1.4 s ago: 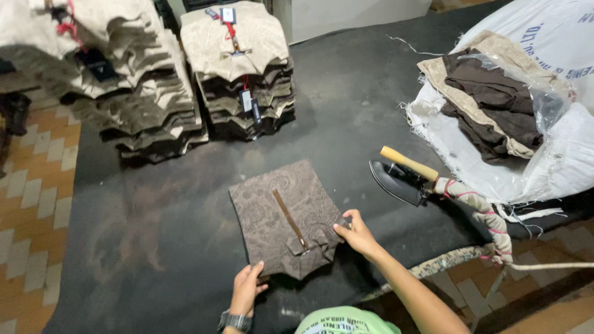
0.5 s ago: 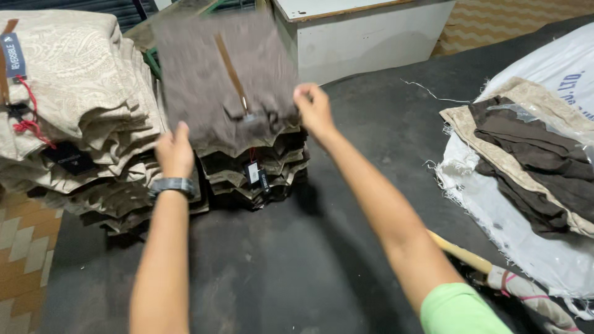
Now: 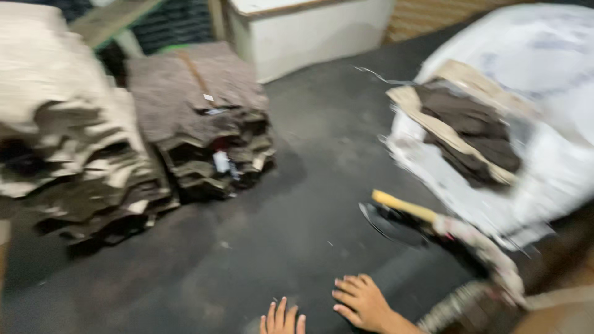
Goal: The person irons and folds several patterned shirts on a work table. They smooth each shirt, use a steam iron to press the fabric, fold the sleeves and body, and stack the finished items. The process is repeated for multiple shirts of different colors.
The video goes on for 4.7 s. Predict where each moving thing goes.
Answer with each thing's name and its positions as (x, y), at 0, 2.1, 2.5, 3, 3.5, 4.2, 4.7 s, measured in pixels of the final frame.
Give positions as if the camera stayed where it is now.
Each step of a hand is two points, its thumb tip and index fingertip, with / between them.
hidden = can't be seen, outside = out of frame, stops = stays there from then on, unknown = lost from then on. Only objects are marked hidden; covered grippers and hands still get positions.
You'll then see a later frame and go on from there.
brown paisley zip-neck shirt: (467, 122) (459, 106) (373, 270) (215, 307) (278, 245) (291, 287) (299, 278)
left hand: (301, 310)/(288, 292) (287, 291)/(271, 285) (261, 304)/(246, 302) outside (193, 295)/(169, 299) outside (357, 325)/(337, 300)
right hand: (330, 303)/(330, 286) (482, 125)/(486, 129) outside (414, 271)/(409, 273) outside/(380, 326) (356, 264)/(344, 264) (352, 298)/(340, 288)

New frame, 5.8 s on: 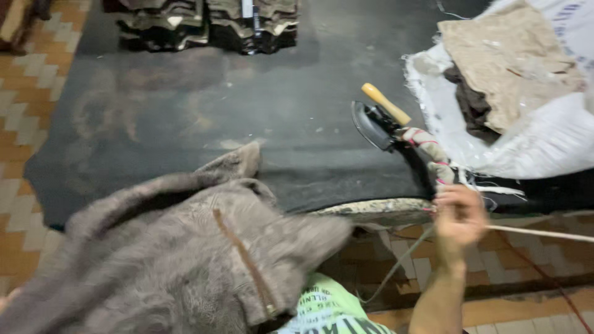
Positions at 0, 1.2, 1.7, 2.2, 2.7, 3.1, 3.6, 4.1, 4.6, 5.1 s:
brown paisley zip-neck shirt: hidden (271, 268) (249, 122) (249, 118) (279, 149) (274, 166) (276, 164) (273, 153) (279, 127) (263, 120)
right hand: (421, 202)/(428, 195) (437, 181)/(433, 165) (332, 147)/(341, 153) (291, 170)/(293, 176) (372, 191)/(372, 193) (362, 206)/(364, 210) (364, 214)/(371, 215) (419, 179)/(422, 178) (542, 115)/(551, 109) (380, 109)/(396, 93)

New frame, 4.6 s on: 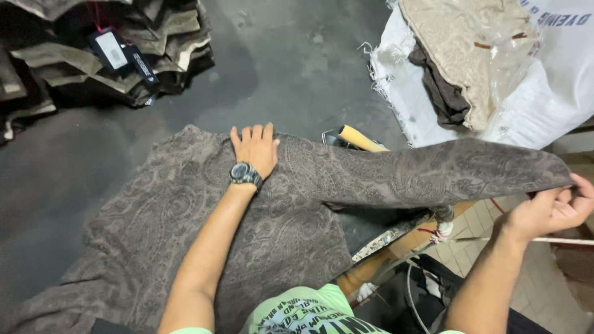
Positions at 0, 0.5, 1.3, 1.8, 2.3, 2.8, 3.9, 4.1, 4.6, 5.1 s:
brown paisley zip-neck shirt: (218, 223) (195, 245) (200, 232) (216, 239) (222, 240) (214, 239) (177, 319) (209, 263) (218, 256) (226, 248)
left hand: (278, 143)/(271, 130) (232, 159)/(229, 148) (46, 272)/(40, 267) (87, 266)/(79, 259) (92, 269)/(70, 262) (36, 329)/outside outside (125, 267)/(115, 242) (107, 238)/(104, 235) (93, 239)/(92, 232)
right hand: (558, 183)/(572, 182) (386, 225)/(418, 225) (279, 148)/(279, 138) (281, 177)/(274, 165) (320, 225)/(301, 213) (180, 217)/(189, 199) (237, 250)/(203, 240) (306, 255)/(275, 245) (316, 250)/(315, 237) (318, 190)/(320, 195)

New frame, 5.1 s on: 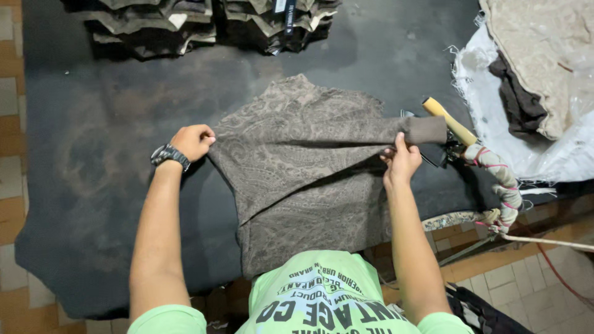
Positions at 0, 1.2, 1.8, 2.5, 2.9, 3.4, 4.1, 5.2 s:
brown paisley zip-neck shirt: (306, 176) (305, 176) (318, 156) (305, 156) (302, 165) (309, 178) (320, 183) (337, 171)
left hand: (212, 139)/(211, 136) (227, 227)/(214, 228) (316, 174)/(311, 142) (279, 151)/(268, 146) (214, 143)/(203, 140) (243, 225)/(228, 229) (205, 235)/(195, 240) (391, 159)/(388, 156)
right hand: (398, 137)/(398, 143) (391, 127)/(403, 126) (386, 140)/(395, 125) (345, 172)/(342, 165) (356, 163)/(355, 160) (381, 198)/(386, 190) (409, 221)/(410, 221) (394, 235)/(390, 237)

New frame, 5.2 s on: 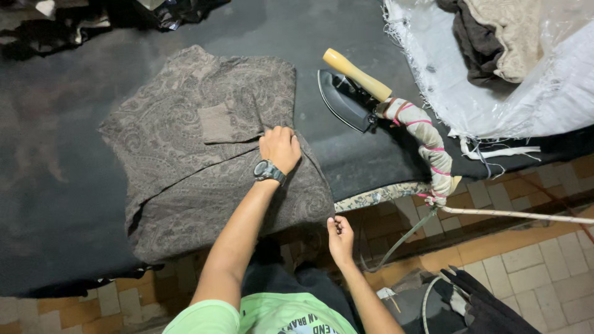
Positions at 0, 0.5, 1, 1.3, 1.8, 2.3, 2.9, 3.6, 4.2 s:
brown paisley zip-neck shirt: (218, 153) (215, 153) (185, 157) (193, 155) (188, 167) (180, 165) (181, 160) (188, 150) (213, 155)
left hand: (297, 137)/(293, 134) (306, 108)/(293, 107) (246, 86)/(247, 98) (238, 106)/(214, 93) (147, 248)/(147, 254) (194, 257)/(184, 254) (192, 258)/(186, 264) (136, 136)/(135, 139) (177, 125)/(164, 105)
right hand: (330, 219)/(329, 220) (311, 239)/(315, 237) (282, 275)/(282, 266) (280, 246)/(286, 237) (295, 228)/(300, 224) (242, 283)/(246, 278) (193, 281)/(197, 266) (226, 264)/(236, 261) (245, 244)/(247, 245)

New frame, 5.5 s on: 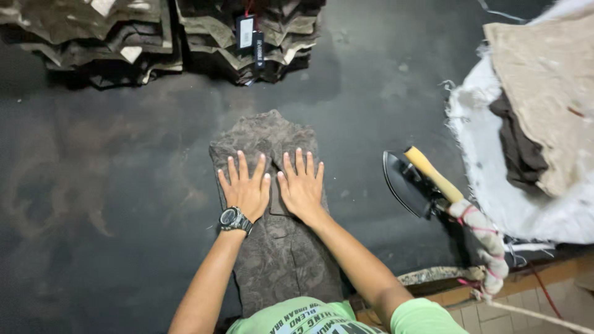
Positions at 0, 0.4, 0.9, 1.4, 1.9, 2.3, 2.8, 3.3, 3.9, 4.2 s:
brown paisley zip-neck shirt: (277, 209) (272, 217) (277, 219) (281, 205) (284, 214) (284, 230) (280, 212) (275, 197) (278, 209) (281, 221)
left hand: (266, 177)/(261, 157) (250, 174)/(234, 149) (259, 309)/(239, 290) (265, 313)/(260, 304) outside/(268, 333) outside (259, 319)/(260, 319) (254, 307)/(248, 302) (263, 330)/(259, 330) outside
right hand: (281, 175)/(289, 154) (281, 164)/(287, 142) (327, 284)/(330, 262) (340, 288)/(342, 286) (322, 329)/(327, 307) outside (338, 300)/(343, 295) (338, 299)/(340, 298) (348, 309)/(352, 303) (359, 317)/(359, 310)

